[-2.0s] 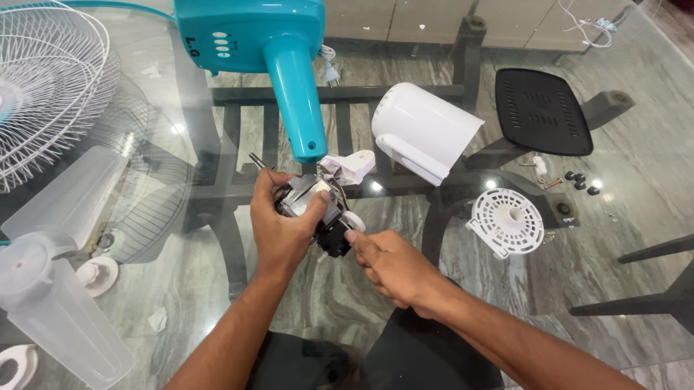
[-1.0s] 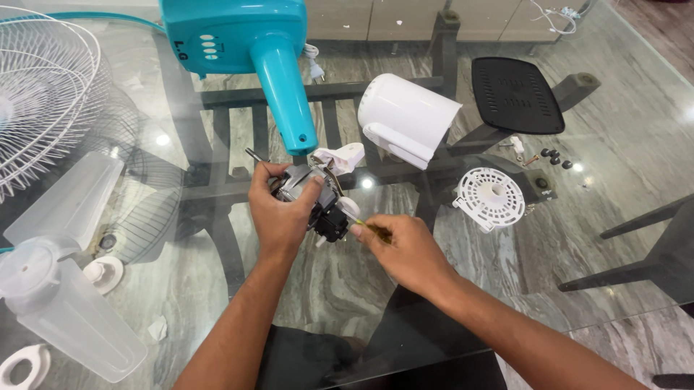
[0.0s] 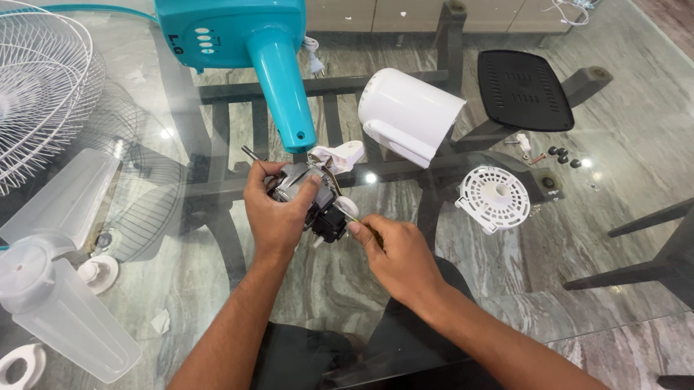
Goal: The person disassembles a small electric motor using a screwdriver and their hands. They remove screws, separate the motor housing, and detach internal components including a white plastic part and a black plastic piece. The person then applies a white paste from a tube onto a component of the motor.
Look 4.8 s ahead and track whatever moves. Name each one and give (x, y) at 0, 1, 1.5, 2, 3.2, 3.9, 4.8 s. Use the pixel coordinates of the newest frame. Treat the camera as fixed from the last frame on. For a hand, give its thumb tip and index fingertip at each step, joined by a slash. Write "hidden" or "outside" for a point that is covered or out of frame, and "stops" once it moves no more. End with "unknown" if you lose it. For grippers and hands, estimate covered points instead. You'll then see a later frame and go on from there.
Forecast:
grey metal fan motor with black gearbox: (309, 196) (308, 196) (311, 197) (310, 197) (277, 189) (281, 189) (284, 191)
yellow-handled screwdriver: (365, 227) (347, 213) (346, 210) (346, 210) (339, 197) (338, 201) (340, 209)
white plastic pivot bracket: (339, 157) (339, 157) (339, 157) (339, 157) (310, 130) (315, 135) (320, 143)
left hand: (314, 177)/(289, 171) (320, 179)/(289, 176) (321, 180)/(290, 176) (320, 181)/(290, 174) (245, 157)/(272, 158) (251, 157)/(280, 162) (259, 161)/(260, 164)
right hand: (352, 228)/(357, 235) (351, 217)/(371, 238) (350, 214)/(373, 246) (354, 212)/(373, 243) (307, 215)/(305, 171) (310, 217)/(310, 174) (313, 219)/(313, 182)

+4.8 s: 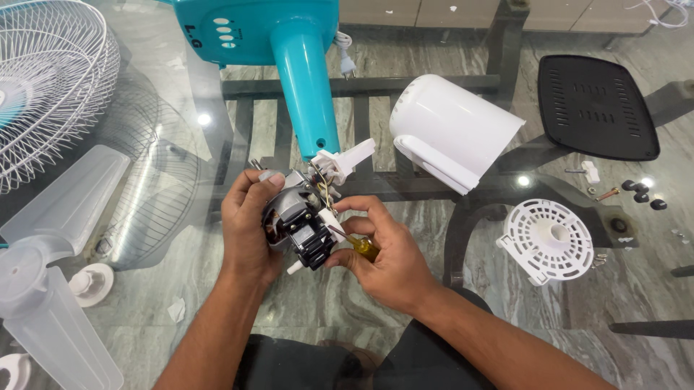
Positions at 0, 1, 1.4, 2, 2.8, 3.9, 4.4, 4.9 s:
grey metal fan motor with black gearbox: (298, 217) (310, 217) (303, 217) (301, 217) (310, 219) (344, 186) (344, 189) (339, 202)
yellow-handled screwdriver: (360, 245) (387, 216) (369, 218) (379, 207) (362, 228) (416, 208) (418, 216) (415, 203)
white plastic pivot bracket: (345, 161) (357, 170) (354, 173) (354, 173) (357, 181) hidden hidden (377, 183)
left hand: (274, 179)/(274, 182) (288, 184)/(286, 185) (263, 168)/(281, 183) (272, 177)/(287, 178) (279, 169)/(287, 181) (315, 205)/(308, 169) (313, 210)/(306, 175) (289, 199)/(306, 172)
right hand: (328, 253)/(332, 209) (365, 214)/(372, 197) (360, 217)/(361, 213) (368, 203)/(369, 201) (317, 292)/(350, 235) (415, 185)/(391, 196) (418, 194)/(393, 200) (371, 229)/(397, 199)

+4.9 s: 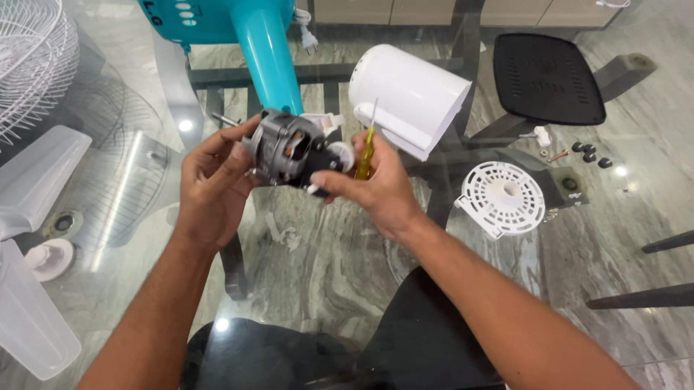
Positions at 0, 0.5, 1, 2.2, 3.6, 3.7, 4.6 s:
grey metal fan motor with black gearbox: (291, 152) (272, 177) (274, 178) (275, 178) (286, 183) stops
yellow-handled screwdriver: (367, 149) (327, 176) (343, 154) (312, 169) (317, 167) (320, 166) (326, 173)
left hand: (239, 149)/(257, 125) (233, 134)/(237, 144) (263, 146)/(267, 136) (261, 141)/(267, 133) (272, 151)/(276, 140) stops
right hand: (322, 176)/(350, 150) (282, 231)/(318, 183) (329, 157)/(328, 162) (314, 174)/(318, 186) (319, 168)/(338, 184) (328, 158)/(338, 190) (327, 182)/(347, 206)

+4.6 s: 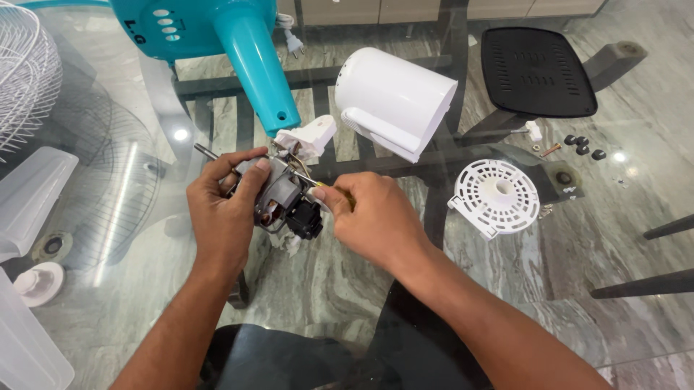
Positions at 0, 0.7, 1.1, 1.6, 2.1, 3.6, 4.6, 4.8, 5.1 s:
yellow-handled screwdriver: (317, 184) (314, 184) (332, 208) (329, 201) (309, 189) (324, 200) (315, 195) stops
right hand: (318, 193)/(340, 216) (320, 184)/(335, 225) (321, 185)/(348, 230) (310, 194)/(339, 227) (313, 195)/(349, 215) (305, 206)/(332, 204) (313, 205)/(338, 211) (316, 207)/(328, 190) (319, 203)/(338, 205)

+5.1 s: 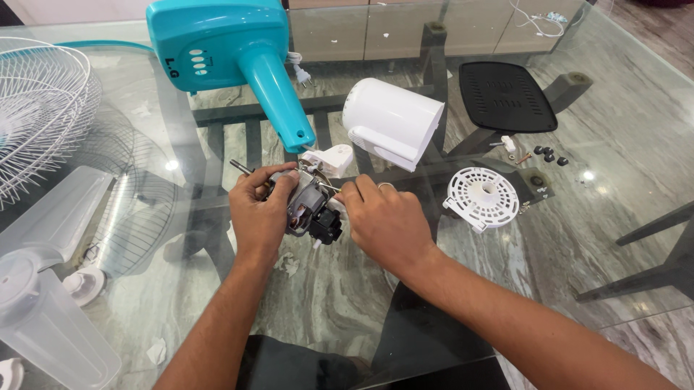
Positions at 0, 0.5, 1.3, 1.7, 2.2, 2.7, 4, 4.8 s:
grey metal fan motor with black gearbox: (307, 203) (307, 202) (305, 204) (303, 205) (309, 192) (331, 204) (295, 190) (294, 199)
yellow-handled screwdriver: (335, 190) (330, 188) (351, 194) (383, 165) (382, 160) (382, 160) (392, 164) (391, 166)
white plastic pivot bracket: (331, 160) (331, 160) (331, 160) (333, 155) (338, 159) (345, 165) (342, 169) (333, 163)
teal fan base with neck: (232, 58) (232, 58) (232, 58) (232, 58) (243, 56) (247, 61) (252, 67) (253, 64)
left hand: (293, 175)/(296, 167) (294, 177)/(294, 167) (291, 178)/(291, 169) (295, 184)/(287, 174) (326, 196)/(306, 184) (349, 208)/(341, 189) (315, 193)/(284, 147) (286, 185)/(278, 150)
right hand: (341, 199)/(357, 201) (333, 193)/(356, 201) (334, 201)/(356, 202) (359, 163)/(355, 172) (359, 161)/(353, 159) (360, 176)/(353, 155) (357, 174)/(356, 159) (359, 169)/(353, 148)

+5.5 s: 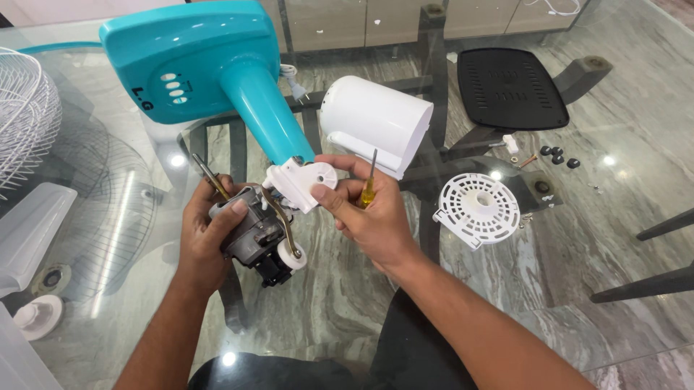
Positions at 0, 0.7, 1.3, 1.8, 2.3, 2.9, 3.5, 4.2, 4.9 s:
yellow-handled screwdriver: (369, 187) (372, 190) (366, 193) (348, 207) (328, 230) stops
right hand: (316, 193)/(317, 166) (317, 206)/(316, 160) (308, 198)/(315, 158) (298, 232)/(312, 220) (282, 264)/(289, 241) (276, 255)/(301, 244) (282, 262)/(302, 241) (279, 257)/(305, 242) (284, 252)/(309, 248)

